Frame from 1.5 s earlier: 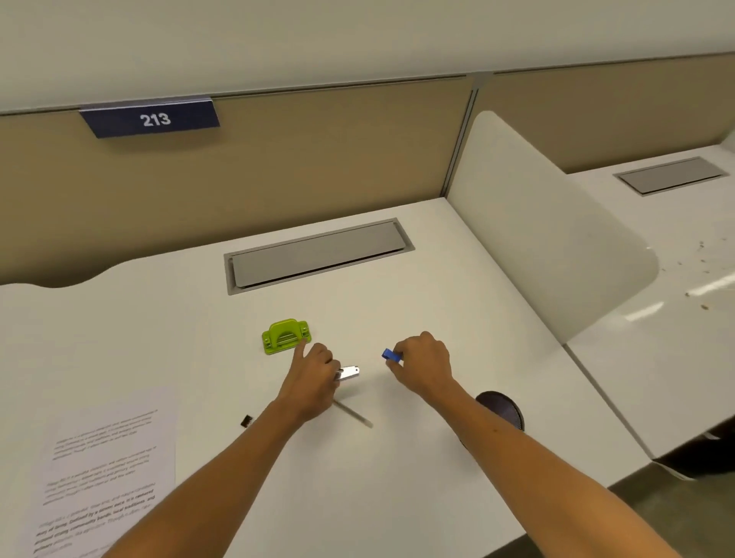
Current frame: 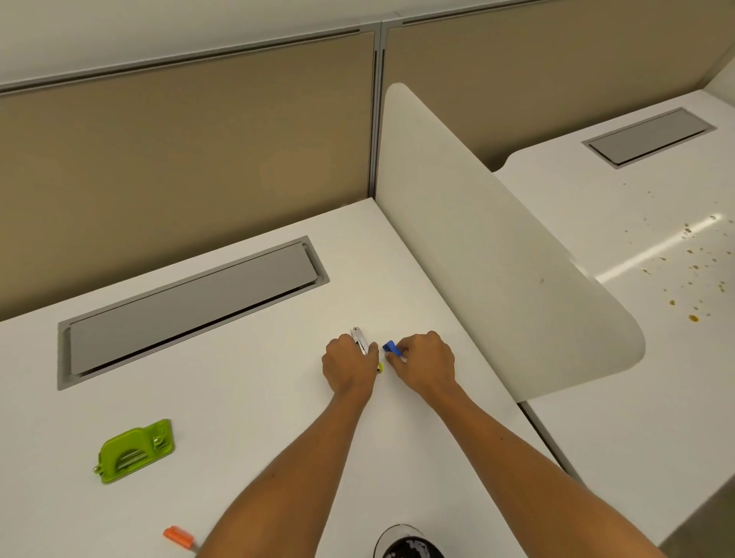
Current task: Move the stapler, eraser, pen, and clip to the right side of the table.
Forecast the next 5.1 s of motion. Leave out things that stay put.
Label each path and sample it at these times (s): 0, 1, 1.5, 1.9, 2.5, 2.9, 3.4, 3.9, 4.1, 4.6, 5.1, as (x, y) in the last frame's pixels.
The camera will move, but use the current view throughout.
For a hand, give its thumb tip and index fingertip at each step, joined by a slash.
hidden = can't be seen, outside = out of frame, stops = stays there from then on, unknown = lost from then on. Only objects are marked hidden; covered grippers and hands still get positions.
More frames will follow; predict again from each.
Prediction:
pen with orange cap: (186, 541) (186, 541) (186, 541) (191, 545) (161, 554) (179, 529) (210, 507) (227, 501) (231, 497) (328, 414) (413, 371)
black binder clip: outside outside outside outside outside outside (145, 550) (137, 553) (147, 546) (265, 433) (370, 345)
left hand: (373, 344)/(355, 353) (253, 447)/(223, 429) outside/(94, 553) outside outside outside outside outside outside (261, 461)/(259, 461) (371, 352)/(367, 353)
right hand: (389, 348)/(401, 352) (299, 405)/(320, 378) outside/(204, 515) (199, 553)/(215, 549) (168, 557)/(187, 555) (186, 532)/(204, 532) (217, 512)/(233, 512) (235, 503)/(249, 506) (240, 501)/(254, 503) (333, 417)/(341, 421) (419, 373)/(424, 381)

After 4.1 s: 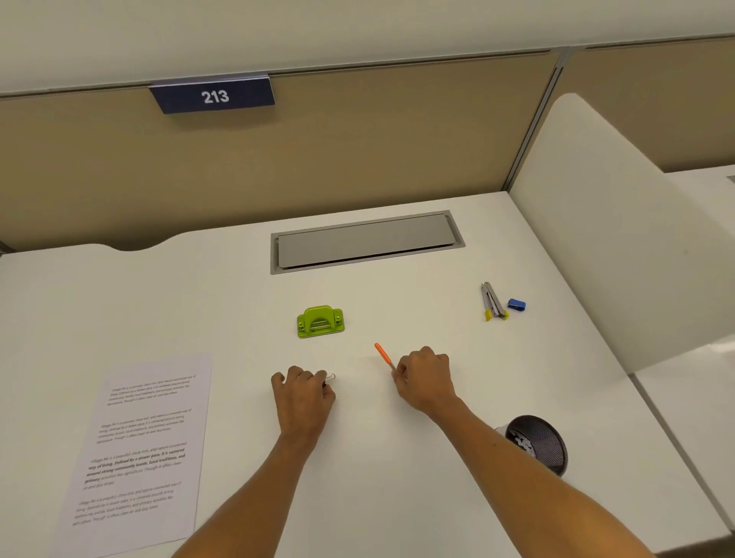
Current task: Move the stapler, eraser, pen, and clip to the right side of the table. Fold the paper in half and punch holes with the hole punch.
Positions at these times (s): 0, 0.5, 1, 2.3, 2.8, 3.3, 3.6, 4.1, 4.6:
pen with orange cap: (390, 364) (475, 323) (540, 318) (522, 329) stops
black binder clip: (328, 380) (423, 326) (504, 292) stops
left hand: (317, 404)/(318, 400) (421, 341)/(420, 340) (506, 295)/(501, 296) (495, 301)/(482, 270) (424, 330)/(402, 297) (245, 390)/(235, 363) (160, 431)/(157, 406) (165, 441)/(160, 413) (166, 442)/(160, 411)
right hand: (398, 367)/(402, 376) (477, 326)/(479, 334) (542, 322)/(543, 332) (502, 309)/(518, 283) (442, 317)/(453, 284) (322, 351)/(332, 311) (253, 378)/(267, 337) (204, 403)/(225, 383) (166, 395)/(181, 408)

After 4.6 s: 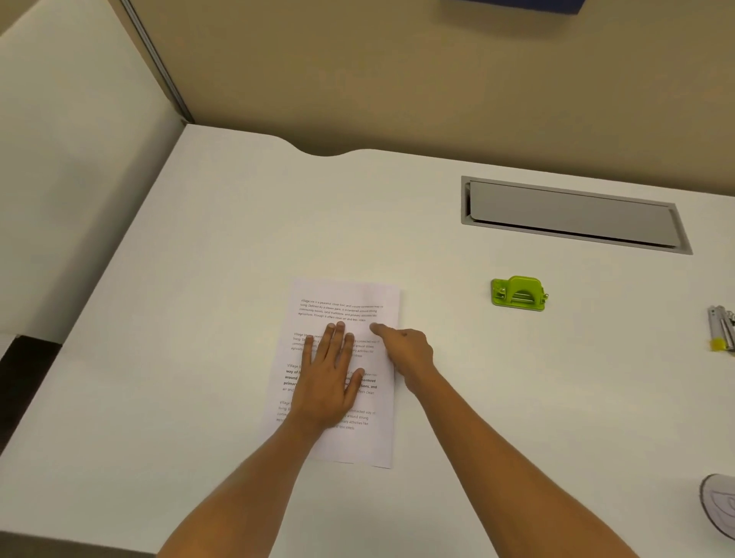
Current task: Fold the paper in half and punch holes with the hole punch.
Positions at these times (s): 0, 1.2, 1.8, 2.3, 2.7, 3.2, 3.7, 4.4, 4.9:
printed sheet of paper: (338, 373) (400, 346) (506, 377) (522, 381) (527, 370) (527, 359) stops
left hand: (358, 369)/(347, 335) (351, 316)/(347, 304) (469, 316)/(479, 309) (497, 320)/(505, 314) (491, 298)/(486, 300) (545, 255)/(531, 237) (548, 277)/(540, 257) (546, 280)/(532, 265) (562, 264)/(534, 238)
right hand: (374, 325)/(378, 341) (444, 356)/(440, 351) (532, 410)/(529, 404) (531, 420)/(532, 419) (540, 411)/(539, 408) (533, 393)/(531, 390) (535, 390)/(533, 387) (531, 386)/(532, 383) (530, 387)/(526, 388)

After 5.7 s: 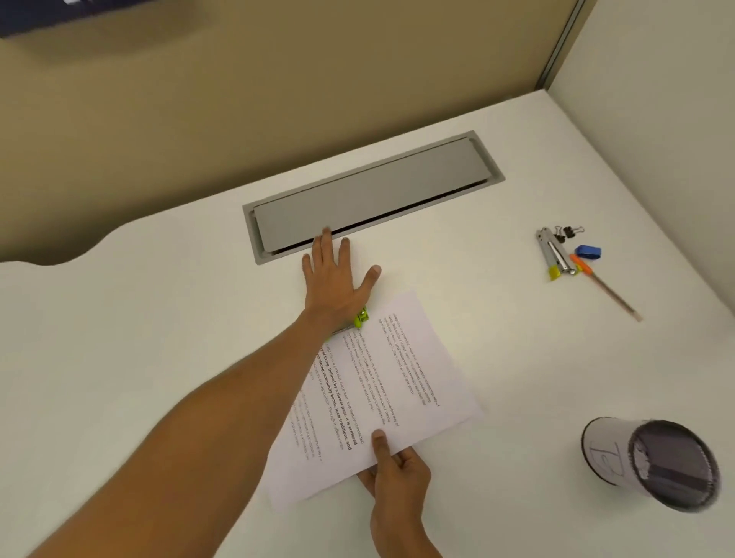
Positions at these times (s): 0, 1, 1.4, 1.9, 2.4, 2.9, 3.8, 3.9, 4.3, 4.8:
printed sheet of paper: (365, 395) (365, 437) (343, 432) (319, 445) (313, 444) (316, 466) (277, 450) (273, 441) (292, 451) (279, 449)
left hand: (375, 265)/(343, 240) (273, 374)/(228, 364) (267, 469)/(263, 448) (240, 469)/(237, 439) (211, 469)/(215, 445) (202, 544)/(193, 542) (180, 520)/(170, 517) (174, 512)/(164, 509) (176, 506)/(167, 501) (164, 498)/(151, 490)
right hand: (374, 436)/(371, 438) (379, 480)/(378, 494) (362, 478)/(358, 484) (409, 445)/(411, 434) (405, 399)/(403, 406) (440, 419)/(437, 415) (412, 433)/(407, 428) (410, 430)/(406, 425) (406, 429)/(400, 398) (412, 427)/(409, 406)

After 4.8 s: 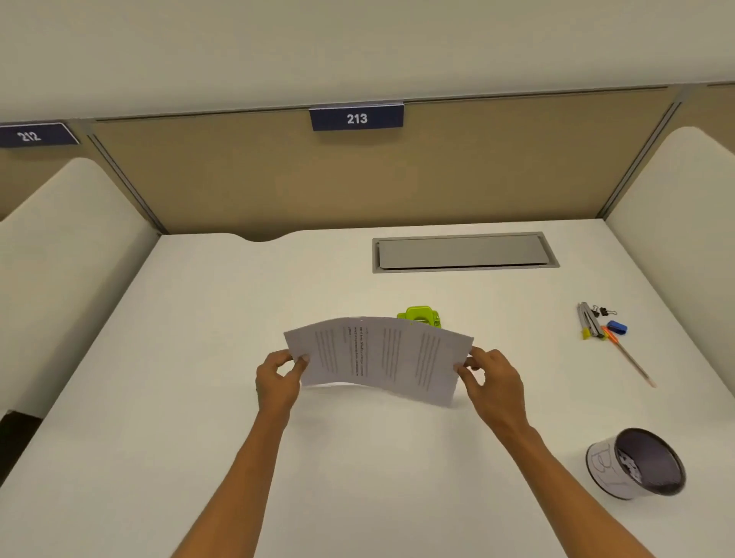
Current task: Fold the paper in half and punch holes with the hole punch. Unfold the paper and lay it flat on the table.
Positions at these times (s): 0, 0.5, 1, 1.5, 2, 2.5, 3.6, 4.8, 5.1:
printed sheet of paper: (378, 354) (380, 338) (382, 349) (383, 347) (299, 355) (252, 423) (261, 408) stops
left hand: (307, 358)/(300, 354) (299, 345)/(292, 339) (308, 348)/(301, 342) (307, 347)/(299, 343) (257, 419)/(247, 431) (228, 500)/(229, 507) (245, 469)/(236, 484) (229, 474)/(222, 499) (257, 436)/(247, 453)
right hand: (460, 371)/(462, 356) (471, 353)/(479, 329) (467, 356)/(469, 337) (469, 349)/(469, 329) (352, 283)/(348, 267) (271, 336)/(262, 329) (282, 329)/(272, 326) (280, 328)/(276, 316) (347, 321)/(337, 320)

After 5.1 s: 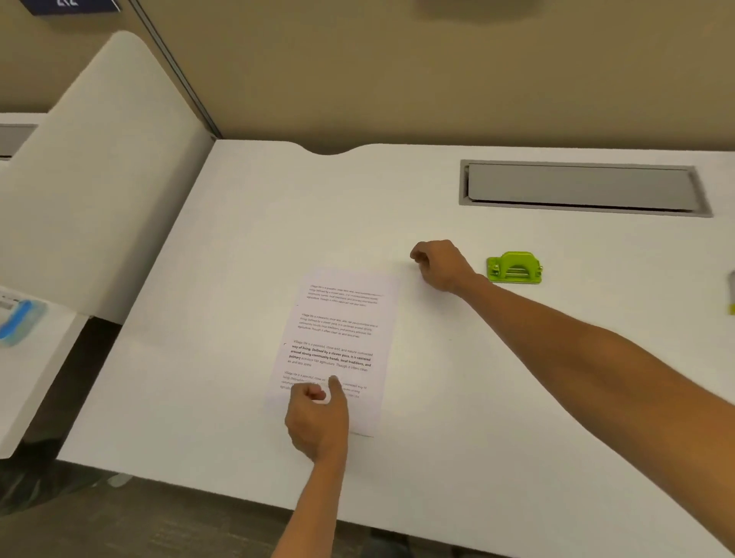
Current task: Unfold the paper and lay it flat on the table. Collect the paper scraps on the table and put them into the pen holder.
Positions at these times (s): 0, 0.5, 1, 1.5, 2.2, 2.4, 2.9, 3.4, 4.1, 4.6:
left hand: (334, 378)/(324, 395) (424, 307)/(439, 314) (406, 284)/(418, 292) (408, 275)/(425, 289) (409, 286)/(419, 297) (409, 281)/(418, 294) (427, 290)/(440, 301) (424, 291)/(446, 309) (412, 297)/(437, 314) (418, 306)/(459, 322)
right hand: (432, 262)/(418, 259) (522, 325)/(499, 299) (444, 319)/(447, 290) (426, 355)/(433, 315) (429, 373)/(452, 336) (430, 373)/(453, 338) (434, 387)/(460, 346) (441, 385)/(484, 368) (480, 388)/(471, 371) (501, 370)/(485, 361)

